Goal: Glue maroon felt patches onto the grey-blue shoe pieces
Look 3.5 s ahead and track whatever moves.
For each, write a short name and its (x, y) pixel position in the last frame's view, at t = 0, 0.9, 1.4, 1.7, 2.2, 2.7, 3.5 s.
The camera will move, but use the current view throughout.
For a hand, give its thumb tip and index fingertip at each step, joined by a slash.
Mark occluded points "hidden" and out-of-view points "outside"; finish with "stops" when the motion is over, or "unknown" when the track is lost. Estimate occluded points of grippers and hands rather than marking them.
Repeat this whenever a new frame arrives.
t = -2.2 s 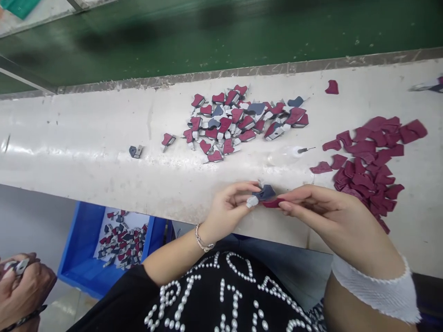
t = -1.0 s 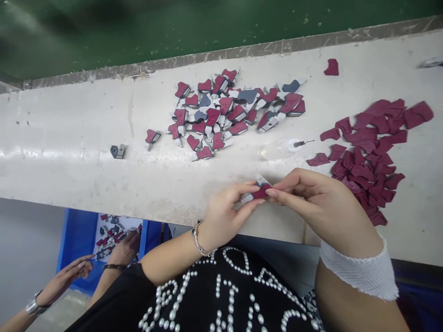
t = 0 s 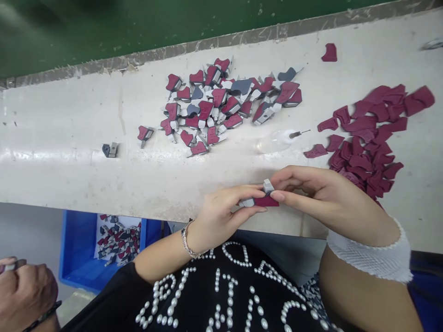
grey-blue shoe piece: (259, 196) hidden hidden hidden (246, 208) (259, 207) (251, 205)
maroon felt patch: (265, 201) hidden hidden hidden (245, 215) hidden hidden

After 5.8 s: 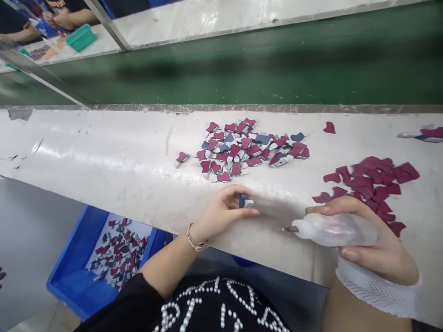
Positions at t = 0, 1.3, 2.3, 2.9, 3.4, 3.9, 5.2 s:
grey-blue shoe piece: (245, 201) (261, 211) (261, 209) (261, 209) (261, 209) (261, 209) (263, 213)
clear glue bottle: (336, 230) (327, 223) (309, 221) (310, 220) (308, 220) (307, 220) (328, 234)
left hand: (261, 213)/(254, 196) (263, 224)/(262, 204) (266, 223)/(266, 206) stops
right hand: (332, 240)/(323, 213) (289, 223)/(301, 211) (281, 221)/(292, 213) (277, 221)/(290, 213) (278, 218)/(291, 212) (277, 221)/(290, 214) (291, 236)/(300, 224)

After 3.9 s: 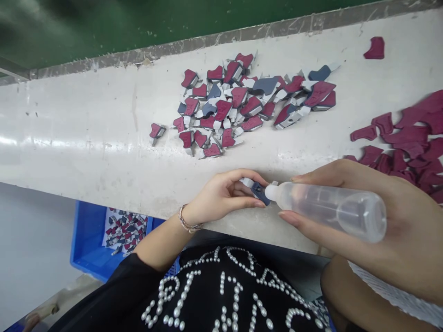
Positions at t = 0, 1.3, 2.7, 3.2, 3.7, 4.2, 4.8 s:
grey-blue shoe piece: (259, 191) (262, 195) (264, 197) (264, 198) (265, 199) stops
clear glue bottle: (330, 207) (364, 228) (371, 222) (371, 225) (368, 214) (353, 213) (342, 210)
left hand: (266, 208)/(267, 185) (265, 210)/(265, 187) (267, 212)/(267, 189) (268, 213)/(267, 190) (267, 214)/(268, 192) stops
right hand: (283, 215)/(303, 201) (303, 232)/(319, 215) (308, 228)/(323, 208) (308, 234)/(319, 208) (312, 222)/(328, 203) (299, 217)/(315, 203) (292, 215)/(307, 198)

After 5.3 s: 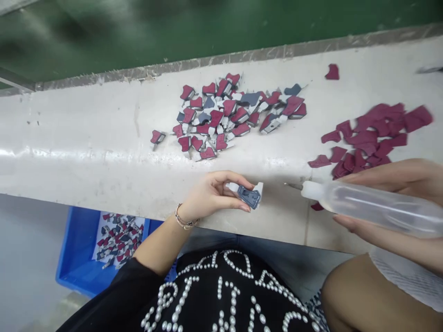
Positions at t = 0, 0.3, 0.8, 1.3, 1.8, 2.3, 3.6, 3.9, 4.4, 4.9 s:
grey-blue shoe piece: (249, 196) (236, 212) (212, 232) (205, 231) (239, 206) (251, 196) (265, 227) (268, 218) (268, 223) (266, 233)
maroon felt patch: (319, 161) hidden hidden hidden (313, 159) (307, 216) (283, 253) (274, 229) (274, 234) (270, 246)
clear glue bottle: (377, 207) (353, 186) (242, 181) (246, 174) stops
left hand: (252, 212)/(250, 189) (240, 233)/(237, 199) (220, 256)/(216, 213) (216, 252)/(209, 218) (245, 221)/(239, 204) (258, 205)/(249, 189) (277, 239)/(264, 219) (276, 234)/(268, 212) (277, 241)/(271, 218) (274, 249)/(269, 227)
right hand: (335, 213)/(347, 184) (323, 191)/(323, 169) (225, 171)/(226, 159) (300, 163)/(303, 154) (307, 158)/(313, 158) (299, 205)/(300, 203) (292, 247)/(294, 246) (281, 227)/(286, 226) (281, 233)/(287, 231) (278, 243)/(287, 239)

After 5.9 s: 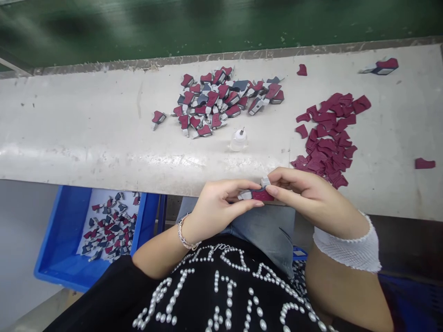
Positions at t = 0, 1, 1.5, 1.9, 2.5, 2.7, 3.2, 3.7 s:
grey-blue shoe piece: (258, 192) (262, 193) (265, 194) (263, 207) (262, 195) (273, 198) (268, 198) (253, 203)
maroon felt patch: (262, 196) (266, 198) (271, 202) (271, 203) (271, 205) (271, 206) (268, 204) (254, 209)
left hand: (263, 205)/(263, 189) (265, 210)/(264, 191) (264, 207)/(269, 188) (262, 219)/(266, 200) (260, 207)/(265, 192) (266, 211)/(271, 195) (266, 211)/(264, 200) (255, 221)/(253, 202)
right hand: (265, 185)/(267, 193) (276, 201)/(272, 195) (277, 203)/(268, 197) (280, 213)/(264, 206) (266, 204)/(267, 200) (263, 209)/(265, 211) (258, 209)/(270, 229) (248, 217)/(259, 226)

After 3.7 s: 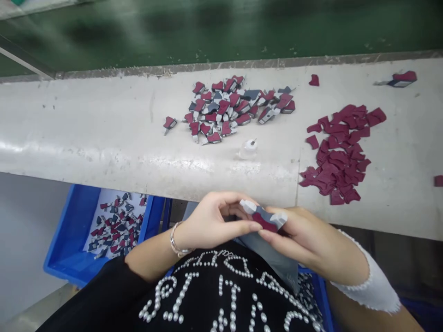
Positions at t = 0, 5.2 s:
pile of maroon and grey shoe pieces: (234, 107) (169, 135)
left hand: (266, 235)/(264, 215) (171, 155)/(157, 123)
right hand: (258, 230)/(269, 240) (175, 117)/(179, 109)

